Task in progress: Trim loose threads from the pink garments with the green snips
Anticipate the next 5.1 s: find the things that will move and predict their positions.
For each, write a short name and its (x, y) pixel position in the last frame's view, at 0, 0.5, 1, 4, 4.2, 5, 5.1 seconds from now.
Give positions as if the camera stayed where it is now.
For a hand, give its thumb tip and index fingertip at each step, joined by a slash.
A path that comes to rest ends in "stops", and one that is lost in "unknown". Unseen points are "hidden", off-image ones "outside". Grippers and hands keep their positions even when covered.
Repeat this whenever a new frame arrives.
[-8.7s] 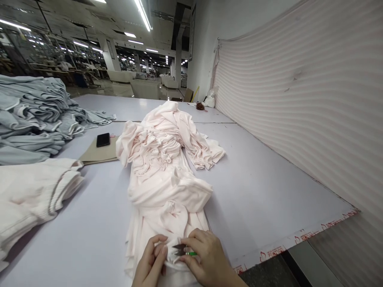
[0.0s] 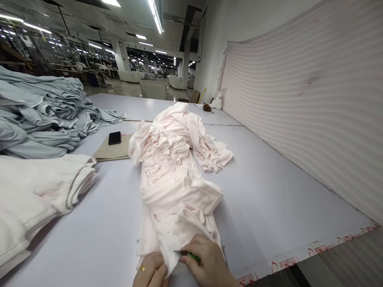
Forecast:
green thread snips: (188, 254) (186, 256) (189, 248) (186, 247) (188, 239) (165, 253) (172, 243)
bunch of pale pink garments: (178, 222) (178, 222) (179, 218) (178, 217) (180, 214) stops
right hand: (181, 264)/(177, 255) (179, 266)/(176, 255) (184, 253)/(182, 245) (182, 255)/(175, 247) (191, 244)/(183, 238) (171, 256)/(165, 254) (176, 246)/(168, 245)

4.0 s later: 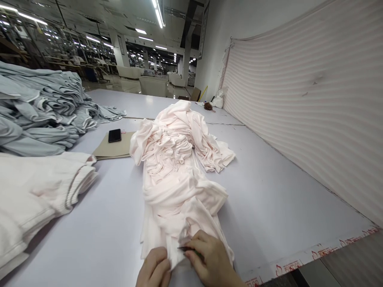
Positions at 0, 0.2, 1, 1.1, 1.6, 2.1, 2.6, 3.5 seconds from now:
green thread snips: (191, 250) (192, 242) (168, 255) (176, 245) (202, 201) (196, 223) (195, 226) (193, 226)
bunch of pale pink garments: (183, 219) (184, 216) (187, 218) (185, 217) (191, 202) stops
right hand: (187, 259)/(180, 251) (196, 247)/(188, 241) (175, 259)/(169, 256) (179, 249)/(172, 248) (202, 205)/(197, 202) (195, 229)/(189, 220) (190, 231)/(184, 226) (193, 230)/(187, 222)

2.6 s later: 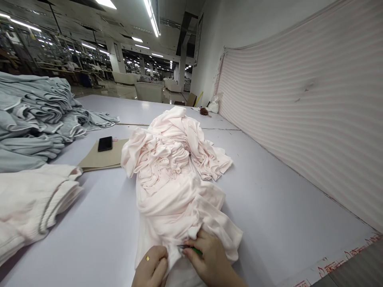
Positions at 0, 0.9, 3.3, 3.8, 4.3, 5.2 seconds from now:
green thread snips: (191, 249) (189, 248) (191, 266) (190, 264) (192, 255) (166, 257)
bunch of pale pink garments: (185, 219) (186, 220) (185, 225) (184, 225) (185, 225) (185, 231)
left hand: (162, 260)/(166, 273) (162, 242)/(164, 236) unknown
right hand: (185, 255)/(179, 250) (189, 253)/(182, 245) (185, 273)/(179, 270) (186, 271)/(180, 264) (195, 259)/(185, 251) (163, 262)/(158, 261)

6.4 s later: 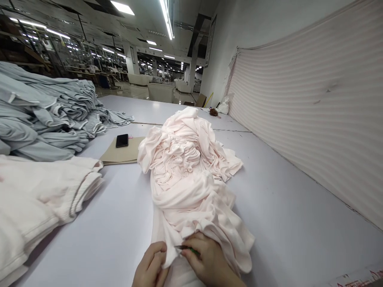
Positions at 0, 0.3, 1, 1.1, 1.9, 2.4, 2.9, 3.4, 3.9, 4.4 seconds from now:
green thread snips: (188, 249) (188, 250) (189, 248) (186, 250) (179, 237) (190, 239) (185, 244) stops
bunch of pale pink garments: (196, 222) (197, 222) (197, 223) (197, 223) (197, 222) (201, 218) (201, 219) (202, 219) stops
left hand: (163, 260)/(167, 265) (162, 260)/(168, 264) (168, 246)/(168, 240) (168, 245)/(169, 239) (169, 250)/(165, 249) (160, 252)/(166, 255) (162, 251)/(167, 258) (161, 250)/(167, 257) (166, 251)/(168, 257) (172, 238)/(174, 236)
right hand: (184, 256)/(176, 250) (183, 254)/(176, 250) (190, 252)/(182, 246) (185, 255)/(178, 246) (182, 241)/(175, 240) (192, 245)/(184, 240) (181, 249)/(176, 249) (187, 248)/(180, 241) (185, 250)/(179, 240) (187, 247)/(182, 242)

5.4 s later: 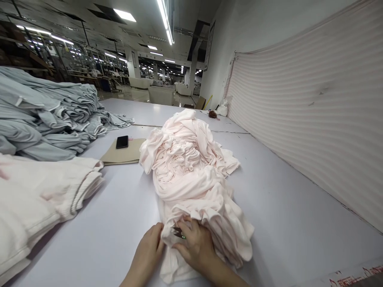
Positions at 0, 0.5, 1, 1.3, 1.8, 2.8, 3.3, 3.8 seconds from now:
green thread snips: (179, 233) (217, 176) (214, 224) (196, 215) (196, 220) (192, 222) (189, 221) (188, 222)
bunch of pale pink garments: (200, 212) (202, 186) (211, 201) (211, 202) stops
left hand: (163, 234)/(168, 233) (161, 217)/(163, 216) (187, 213)/(188, 204) (188, 217)/(184, 210) (173, 222)/(174, 229) (170, 223)/(174, 230) (173, 223)/(175, 231) (178, 213)/(177, 215)
right hand: (181, 241)/(176, 226) (216, 185)/(211, 181) (206, 223)/(202, 219) (191, 215)/(188, 214) (202, 226)/(193, 219) (189, 224)/(184, 220) stops

